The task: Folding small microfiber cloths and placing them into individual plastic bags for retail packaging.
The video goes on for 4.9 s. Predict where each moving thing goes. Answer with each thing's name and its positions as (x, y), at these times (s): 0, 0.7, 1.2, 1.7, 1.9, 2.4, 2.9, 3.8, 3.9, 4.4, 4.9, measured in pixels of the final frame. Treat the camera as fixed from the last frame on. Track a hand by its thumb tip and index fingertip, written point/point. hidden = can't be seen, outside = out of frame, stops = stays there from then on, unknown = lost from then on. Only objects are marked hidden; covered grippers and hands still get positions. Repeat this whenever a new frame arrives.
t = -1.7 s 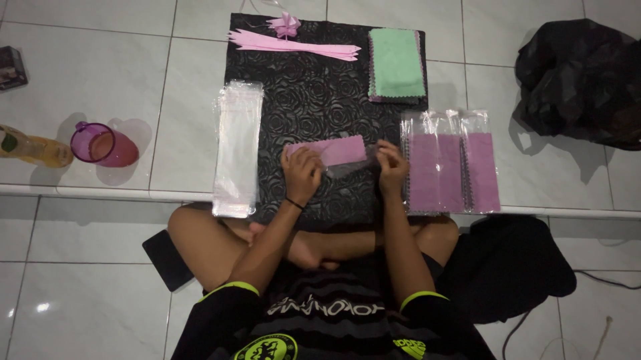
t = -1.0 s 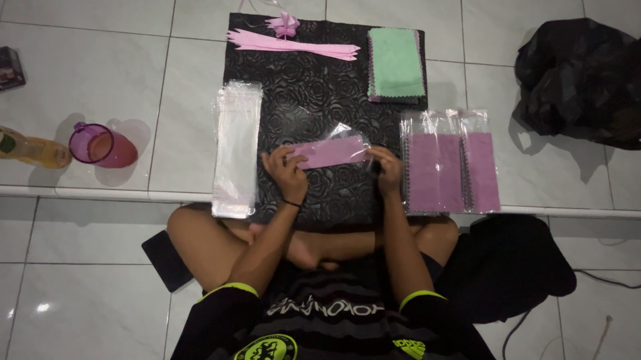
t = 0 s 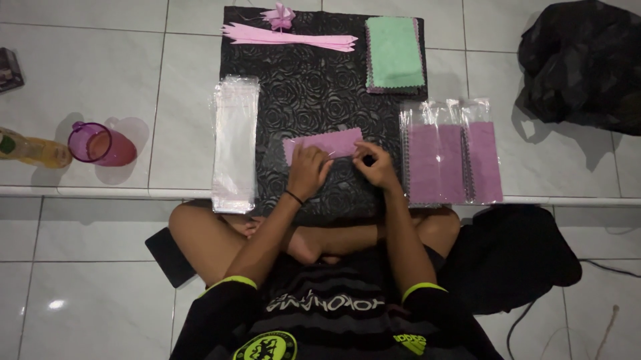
clear plastic bag: (319, 152) (315, 152) (314, 157) (314, 159) (314, 159) (314, 159) (314, 157) (322, 169) (322, 170) (320, 169) (318, 160)
left hand: (334, 162)/(327, 155) (330, 163)/(325, 156) (328, 159)/(325, 157) (325, 157)/(324, 159) (324, 156)/(323, 158) (323, 154)/(323, 158) (331, 162)/(324, 156) (294, 183)/(291, 182) (293, 184)/(290, 183) (287, 188)/(280, 177) (281, 180)/(262, 163)
right hand: (353, 162)/(354, 144) (352, 144)/(350, 144) (347, 154)/(349, 150) (348, 154)/(352, 148) (353, 153)/(358, 147) (347, 158)/(351, 158) (348, 152)/(347, 154) (355, 148)/(356, 151) (356, 148)/(356, 151) (361, 146)/(360, 149) (359, 144)/(358, 147)

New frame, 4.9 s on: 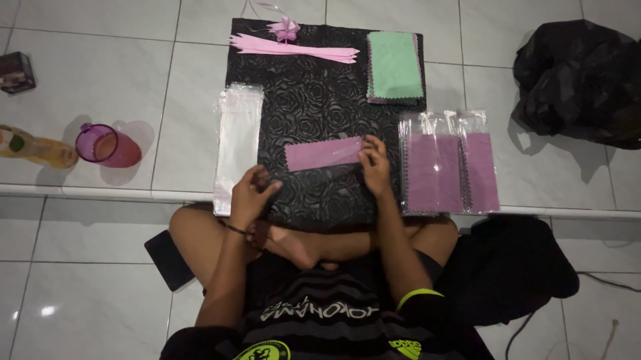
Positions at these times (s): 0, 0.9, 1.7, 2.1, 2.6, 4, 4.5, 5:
pink microfiber cloth: (324, 154) (324, 154) (324, 154) (327, 155) (329, 157) (330, 156) (334, 157) (336, 164)
clear plastic bag: (319, 167) (324, 197) (322, 203) (305, 204) (301, 201) (296, 189) (296, 188) (288, 177)
left hand: (282, 186)/(263, 169) (331, 218)/(322, 178) (315, 219)/(308, 196) (304, 218)/(295, 196) (298, 218)/(289, 197) (294, 206)/(285, 184) (295, 204)/(287, 183) (282, 193)/(275, 171)
right hand: (359, 152)/(358, 156) (330, 198)/(330, 202) (345, 181)/(343, 173) (330, 158)/(325, 142) (330, 165)/(334, 147) (328, 158)/(319, 144) (318, 161)/(318, 149) (327, 168)/(327, 164)

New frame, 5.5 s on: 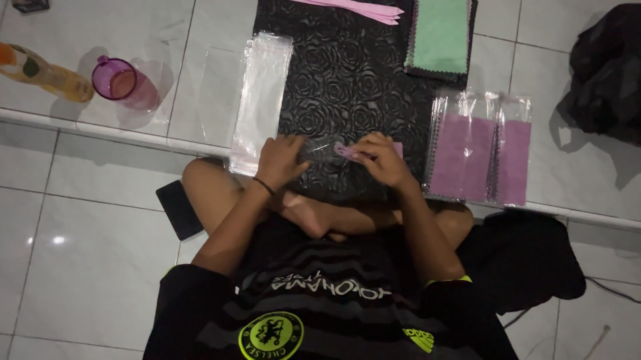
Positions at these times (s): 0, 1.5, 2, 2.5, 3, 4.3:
pink microfiber cloth: (367, 151) (356, 163) (346, 168) (347, 173) (368, 173) (356, 191)
clear plastic bag: (314, 150) (321, 164) (331, 168) (341, 172) (368, 173) (358, 188)
left hand: (307, 164)/(304, 140) (325, 165)/(318, 151) (325, 168)/(323, 158) (323, 172)/(319, 168) (340, 193)/(341, 170) (348, 201)/(350, 177)
right hand: (353, 157)/(349, 151) (342, 172)/(349, 143) (350, 167)/(349, 153) (372, 175)/(369, 165) (390, 168)/(405, 144) (371, 179)/(375, 172)

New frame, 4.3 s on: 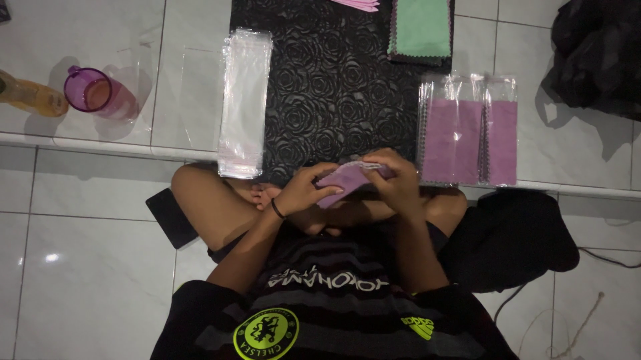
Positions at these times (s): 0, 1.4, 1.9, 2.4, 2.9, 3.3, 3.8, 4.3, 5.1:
pink microfiber cloth: (347, 182) (338, 188) (335, 188) (346, 196) (360, 195) (359, 178) (478, 133) (502, 133) (484, 139)
clear plastic bag: (349, 179) (341, 185) (339, 185) (354, 195) (373, 188) (367, 164) (479, 124) (502, 123) (484, 128)
left hand: (339, 192)/(340, 168) (339, 191)/(343, 174) (343, 197)/(344, 172) (340, 216)/(344, 179) (345, 203)/(348, 188) (350, 196)/(345, 182) (346, 198)/(348, 179) (342, 201)/(345, 187) (179, 55)/(169, 33)
right hand: (361, 169)/(364, 162) (353, 180)/(352, 171) (357, 183)/(351, 176) (380, 211)/(375, 192) (441, 189)/(433, 142) (358, 194)/(364, 179) (483, 141)/(495, 126) (485, 128)/(502, 112) (338, 134)/(338, 129)

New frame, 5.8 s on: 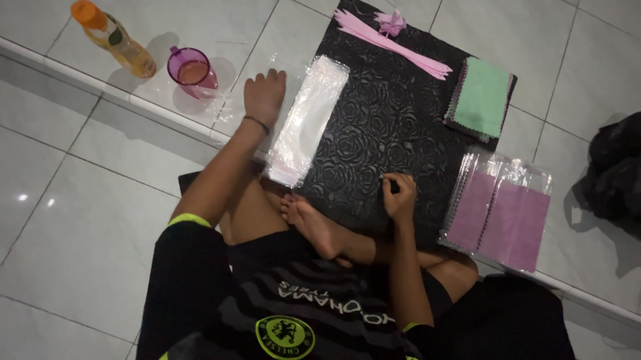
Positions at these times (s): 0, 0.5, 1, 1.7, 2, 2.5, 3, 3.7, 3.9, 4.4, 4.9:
clear plastic bag: (240, 103) (358, 219) (366, 204) (373, 207) (375, 207) (375, 205) (372, 213) (366, 218) (368, 218) (377, 211) (364, 145)
clear plastic bag: (272, 100) (272, 100) (272, 100) (272, 100) (272, 100) (272, 100) (262, 96) (271, 100) (285, 102) (310, 114) (317, 116)
left hand: (273, 90)/(279, 79) (386, 236)/(390, 222) (316, 136)/(303, 123) (240, 103)/(244, 105) (248, 106)/(255, 109) (272, 113)/(273, 117) (264, 112)/(244, 97) (271, 101)/(261, 98) (287, 87)/(278, 80) (314, 120)/(303, 100) (314, 128)/(303, 107)
right hand: (385, 178)/(383, 177) (404, 214)/(372, 176) (353, 222)/(352, 219) (360, 224)/(359, 219) (362, 224)/(360, 219) (365, 222)/(362, 219) (366, 222)/(362, 218) (371, 223)/(363, 230) (369, 220)/(363, 224) (385, 215)/(397, 198) (382, 143)/(379, 125)

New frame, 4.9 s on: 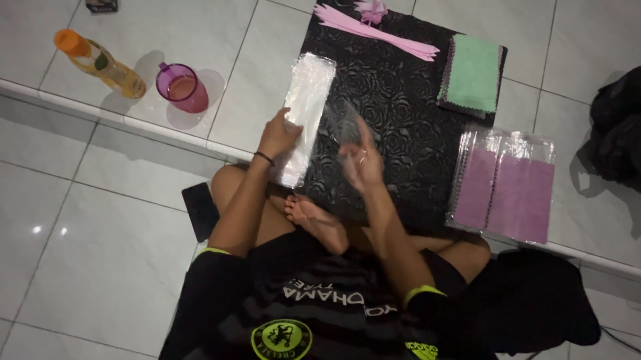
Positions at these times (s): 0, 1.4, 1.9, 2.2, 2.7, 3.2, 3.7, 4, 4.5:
clear plastic bag: (350, 140) (312, 131) (316, 132) (320, 137) (311, 135) (307, 131) stops
left hand: (302, 130)/(289, 111) (297, 114)/(304, 129) (303, 139)/(305, 135) (306, 130)/(307, 130) (298, 142)/(293, 104) (300, 141)/(296, 105) (291, 120)/(284, 100) outside (138, 15)/outside
right hand: (369, 136)/(364, 119) (317, 123)/(322, 110) (325, 118)/(324, 122) (323, 122)/(322, 129) (323, 129)/(336, 113) (302, 155)/(303, 116) (299, 156)/(301, 112) (299, 162)/(304, 115) (303, 152)/(309, 105)

